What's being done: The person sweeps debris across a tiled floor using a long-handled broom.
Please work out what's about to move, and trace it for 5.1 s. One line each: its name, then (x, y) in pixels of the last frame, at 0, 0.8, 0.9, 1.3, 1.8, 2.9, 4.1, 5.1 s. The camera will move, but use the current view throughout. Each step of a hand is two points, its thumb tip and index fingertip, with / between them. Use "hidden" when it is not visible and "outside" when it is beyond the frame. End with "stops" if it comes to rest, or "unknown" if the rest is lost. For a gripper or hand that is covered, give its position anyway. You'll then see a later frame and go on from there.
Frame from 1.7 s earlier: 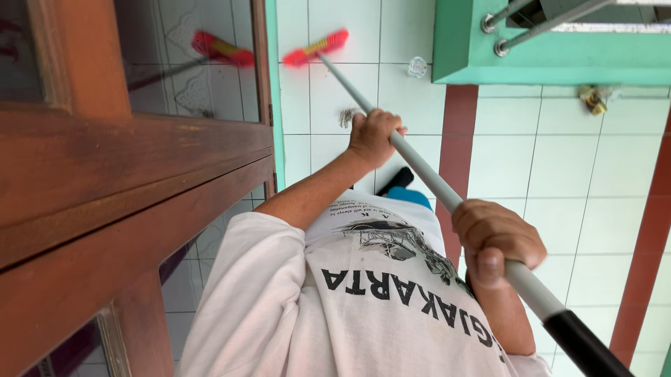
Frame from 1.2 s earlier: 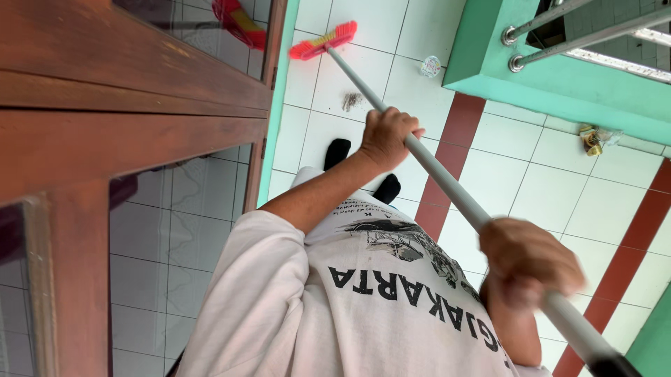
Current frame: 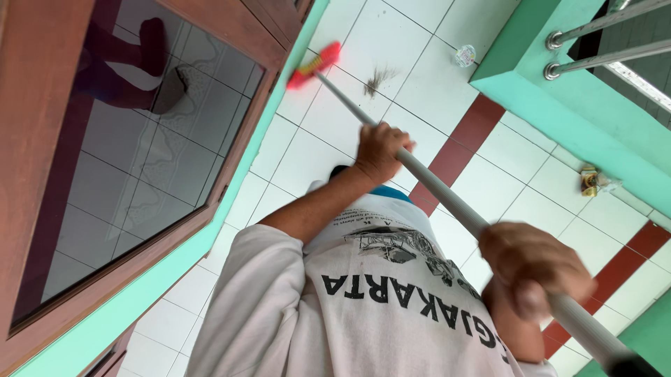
red broom with long grey handle: (421, 173) (440, 262) (438, 260) (425, 246) (428, 225) (435, 190) (476, 294) (453, 341)
small pile of dust and debris: (375, 82) (375, 82) (375, 82) (375, 82) (375, 82) (375, 82) (375, 82) (368, 171)
left hand: (412, 144)/(403, 149) (439, 234)/(435, 230) (439, 231)/(435, 227) (432, 214)/(425, 216) (440, 194)/(432, 197) (446, 166)/(440, 167) (482, 261)/(469, 257) (452, 288)/(440, 284)
right hand: (531, 285)/(523, 290) outside outside outside (469, 375)/(462, 359) (460, 310)/(449, 303) outside outside

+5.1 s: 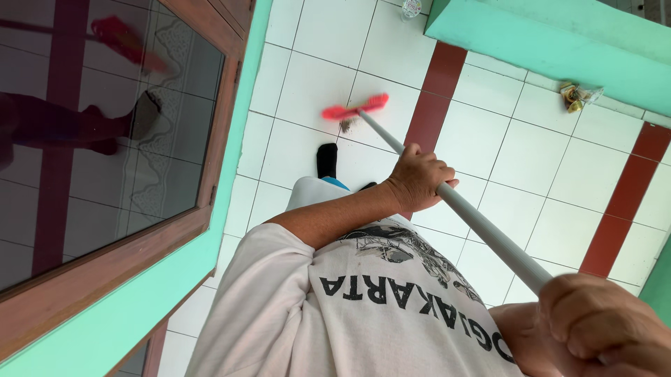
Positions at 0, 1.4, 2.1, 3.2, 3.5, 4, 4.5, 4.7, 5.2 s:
red broom with long grey handle: (458, 204) (394, 211) (344, 210) (362, 265) (330, 258) (345, 241) (393, 258) (381, 222) (399, 246)
small pile of dust and debris: (346, 125) (330, 161) stops
left hand: (452, 183)/(439, 185) (398, 183)/(394, 187) (350, 175)/(343, 181) (371, 251)/(356, 249) (335, 240)/(325, 244) (356, 218)/(347, 223) (405, 238)/(390, 236) (401, 199)/(388, 198) (418, 213)/(405, 217)
right hand: (578, 350)/(599, 357) (476, 340)/(463, 344) (407, 297)/(409, 312) outside (406, 357)/(423, 349) outside outside outside/(431, 365) outside

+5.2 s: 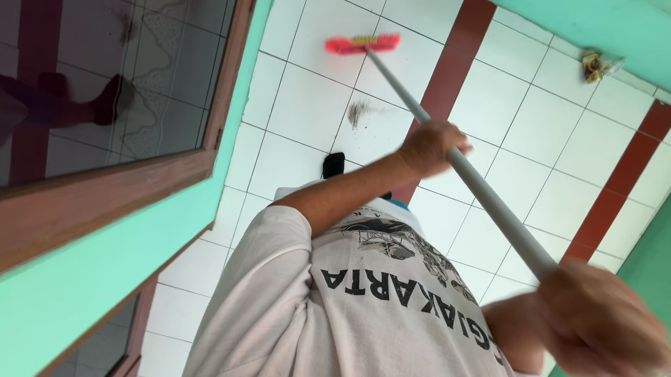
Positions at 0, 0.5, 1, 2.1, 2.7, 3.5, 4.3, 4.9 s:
red broom with long grey handle: (465, 170) (499, 222) (495, 227) (414, 264) (446, 281) (392, 304) (402, 289) (467, 300)
small pile of dust and debris: (356, 112) (356, 112) (361, 163) (289, 344) stops
left hand: (470, 147)/(454, 152) (491, 194)/(472, 199) (484, 188)/(467, 200) (417, 220)/(409, 227) (449, 238)/(433, 241) (390, 257)/(379, 264) (408, 243)/(406, 241) (464, 254)/(459, 259)
right hand: (610, 340)/(581, 323) outside (644, 374)/(663, 357) outside outside outside outside outside

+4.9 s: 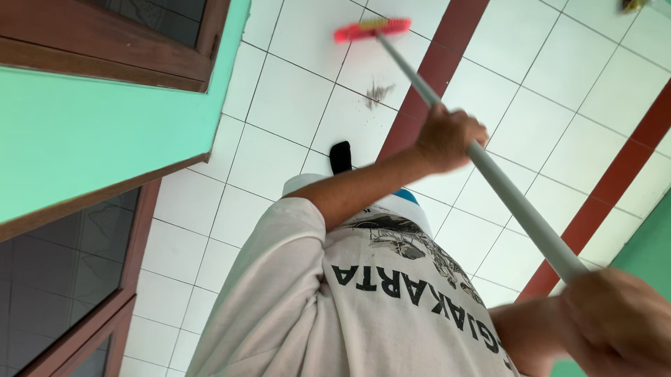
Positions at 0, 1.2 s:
red broom with long grey handle: (486, 165) (522, 239)
left hand: (482, 142)/(475, 149) (504, 197)/(490, 205)
right hand: (604, 326)/(585, 312) outside

